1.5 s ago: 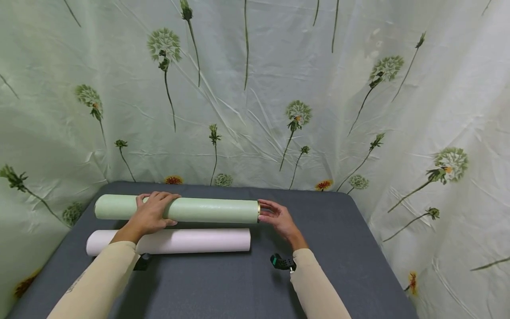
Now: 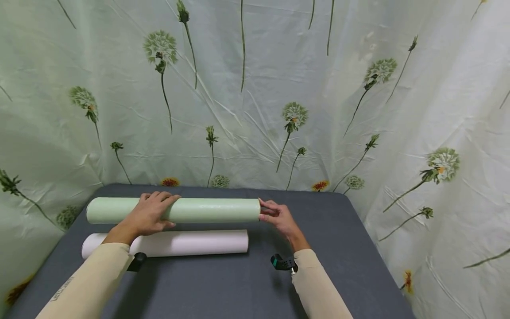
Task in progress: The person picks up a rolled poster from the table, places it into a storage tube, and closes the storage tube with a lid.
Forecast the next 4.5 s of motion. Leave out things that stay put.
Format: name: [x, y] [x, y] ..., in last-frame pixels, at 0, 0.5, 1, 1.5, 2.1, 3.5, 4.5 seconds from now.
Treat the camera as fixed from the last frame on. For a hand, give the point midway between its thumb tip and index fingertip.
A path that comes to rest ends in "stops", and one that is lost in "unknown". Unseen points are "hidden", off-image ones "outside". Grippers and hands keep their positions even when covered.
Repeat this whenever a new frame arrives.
light green storage tube: [174, 210] [171, 212] [173, 216] [169, 219] [165, 220] [160, 254] [157, 275]
left hand: [173, 213] [171, 214] [172, 217] [171, 220] [171, 222] [166, 256] [163, 278]
right hand: [256, 209] [253, 212] [245, 215] [233, 222] [230, 223] [229, 255] [223, 275]

